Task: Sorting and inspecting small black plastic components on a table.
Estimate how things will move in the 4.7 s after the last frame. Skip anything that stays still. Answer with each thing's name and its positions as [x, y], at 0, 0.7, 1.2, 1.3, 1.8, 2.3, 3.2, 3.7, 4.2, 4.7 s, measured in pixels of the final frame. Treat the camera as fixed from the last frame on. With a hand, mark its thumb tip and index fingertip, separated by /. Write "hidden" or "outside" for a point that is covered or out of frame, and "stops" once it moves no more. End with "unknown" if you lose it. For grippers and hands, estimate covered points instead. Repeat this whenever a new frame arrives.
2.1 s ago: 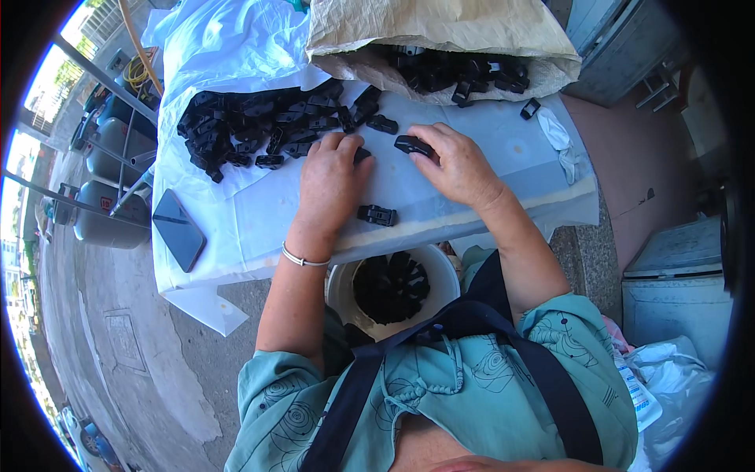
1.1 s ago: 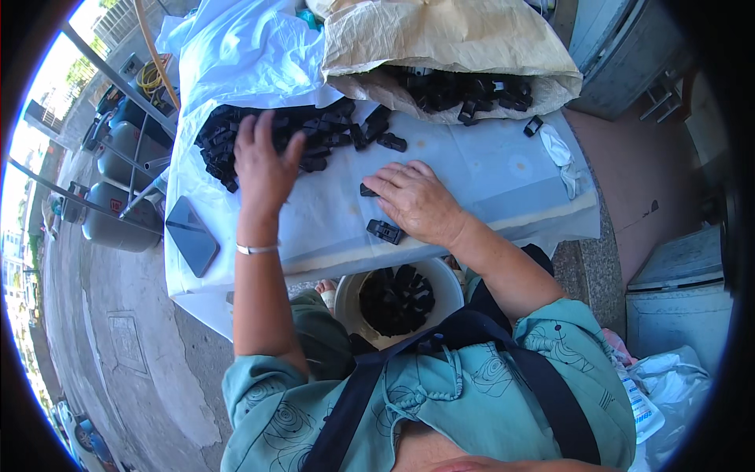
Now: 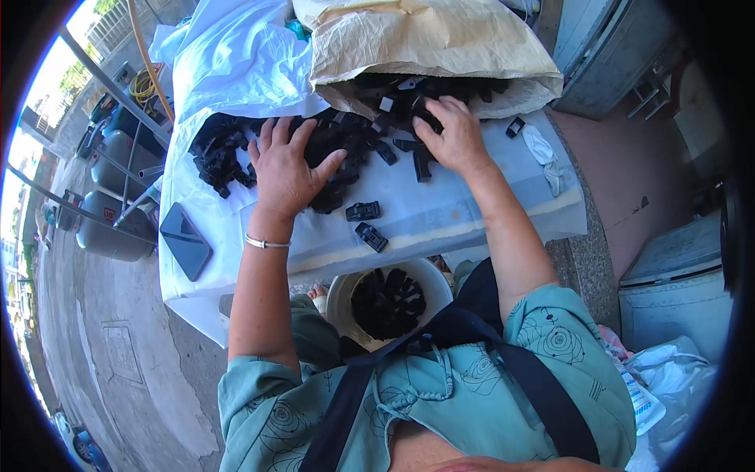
black plastic buckle frame: hidden hidden hidden hidden [385, 214] [349, 236] [371, 245] hidden hidden hidden
black plastic buckle frame: hidden hidden [377, 177] [381, 178] [386, 180] [386, 180] [379, 180] [381, 215] [352, 235] [356, 236]
black plastic buckle insert: hidden hidden hidden [340, 199] [349, 206] [349, 206] [339, 214] [341, 226] [340, 240] hidden
left hand: [336, 156]/[310, 123] [388, 236]/[378, 217] [347, 227]/[337, 202] [338, 212]/[331, 185] [347, 224]/[337, 198] [361, 244]/[349, 196] [331, 224]/[320, 226] [345, 235]/[338, 220] [360, 249]/[344, 200] [338, 212]/[332, 190]
right hand: [418, 118]/[425, 98] [416, 185]/[414, 164] [397, 196]/[389, 178] [399, 196]/[392, 177] [394, 224]/[382, 199] [371, 241]/[352, 224] [391, 190]/[388, 171] [387, 230]/[380, 205] [370, 235]/[354, 217] [374, 230]/[362, 212]

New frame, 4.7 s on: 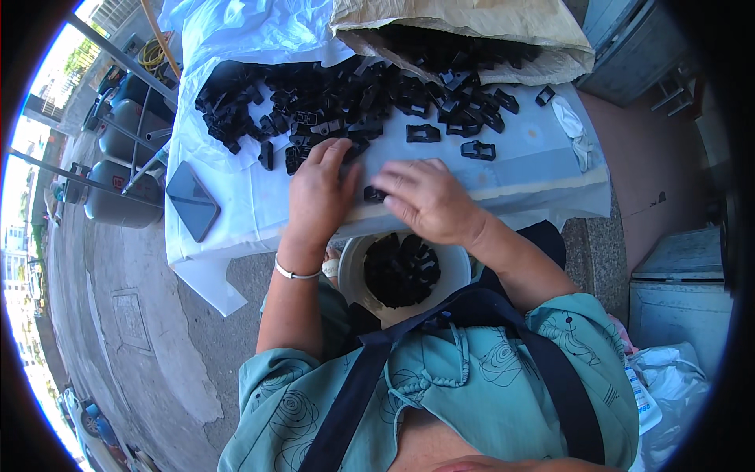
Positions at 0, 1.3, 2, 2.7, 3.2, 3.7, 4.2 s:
black plastic buckle frame: [423, 133] [376, 175] [396, 200] [396, 200] [388, 225] hidden hidden
black plastic buckle frame: hidden [394, 145] [414, 145] [401, 152] [375, 177] [408, 202] [408, 202]
black plastic buckle frame: [478, 150] [478, 150] [478, 150] [478, 150] [478, 150] [459, 151] [380, 172]
left hand: [357, 168]/[351, 145] [360, 182]/[364, 156] [383, 183]/[386, 164] [376, 193]/[374, 150] [369, 190]/[364, 153] [366, 169]/[360, 143] [378, 184]/[367, 138]
right hand: [395, 188]/[383, 168] [392, 189]/[375, 169] [415, 153]/[417, 138] [417, 158]/[400, 140] [392, 191]/[377, 169] [467, 161]/[457, 135] [391, 177]/[376, 165]

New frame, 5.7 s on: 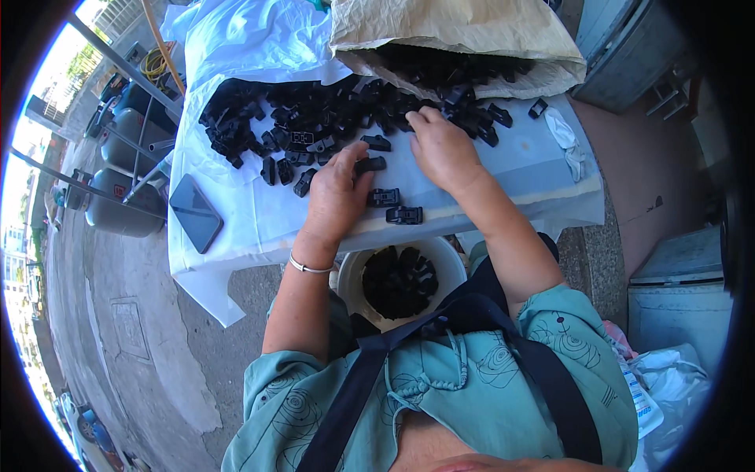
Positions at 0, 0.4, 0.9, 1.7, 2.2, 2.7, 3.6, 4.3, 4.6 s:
black plastic buckle insert: [370, 165] [373, 172] [382, 176] hidden hidden hidden hidden hidden hidden
black plastic buckle frame: hidden [412, 154] [427, 146] [393, 202] stops
black plastic buckle frame: hidden hidden hidden hidden [433, 136] [399, 177] [379, 167] [401, 179] [401, 179]
black plastic buckle insert: [376, 143] [376, 143] [376, 143] [378, 144] [378, 159] [364, 167] [364, 173] hidden hidden
black plastic buckle insert: hidden hidden hidden hidden hidden hidden hidden [385, 139] [375, 165]
left hand: [369, 178]/[365, 148] [369, 191]/[369, 156] [370, 191]/[371, 154] [370, 154]/[374, 131] [369, 156]/[365, 144] [371, 181]/[363, 157] [377, 182]/[368, 134] [381, 146]/[377, 130] [369, 166]/[365, 157]
right hand: [408, 140]/[402, 115] [416, 145]/[419, 139] [423, 144]/[425, 132] [414, 166]/[409, 146] [426, 147]/[434, 135] [403, 175]/[403, 161] [399, 177]/[381, 162] [445, 126]/[447, 106] [450, 135]/[442, 112]

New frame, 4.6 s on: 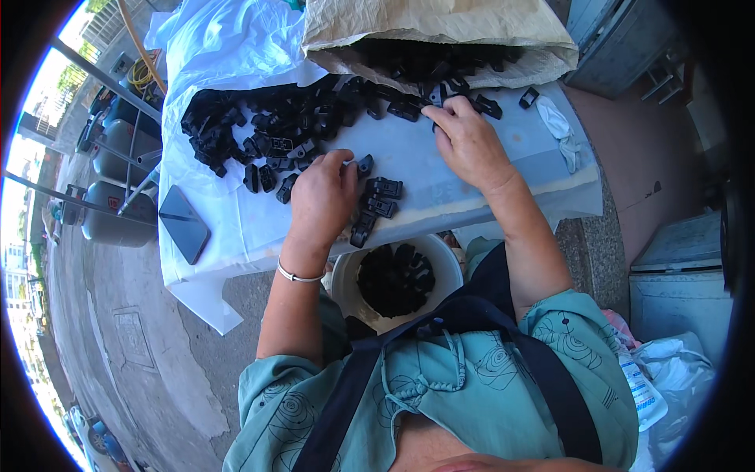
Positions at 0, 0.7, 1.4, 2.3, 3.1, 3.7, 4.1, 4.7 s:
black plastic buckle insert: [360, 166] [349, 164] [364, 200] [351, 175] hidden hidden hidden hidden
black plastic buckle frame: hidden [403, 157] [410, 159] [352, 185] [359, 180] [384, 197] stops
black plastic buckle insert: hidden hidden hidden hidden hidden [361, 166] [359, 176] [359, 182]
black plastic buckle frame: hidden hidden hidden hidden hidden [433, 130] [425, 132] [380, 159]
left hand: [354, 168]/[349, 158] [355, 166]/[342, 146] [365, 205]/[373, 186] [368, 184]/[363, 142] [352, 190]/[344, 162] [361, 179]/[352, 157] [352, 190]/[354, 163] [351, 195]/[353, 157]
right hand: [437, 131]/[428, 107] [407, 155]/[393, 141] [422, 150]/[418, 131] [383, 171]/[365, 156] [383, 187]/[364, 174] [435, 135]/[430, 116] [428, 137]/[427, 118] [384, 171]/[374, 147]

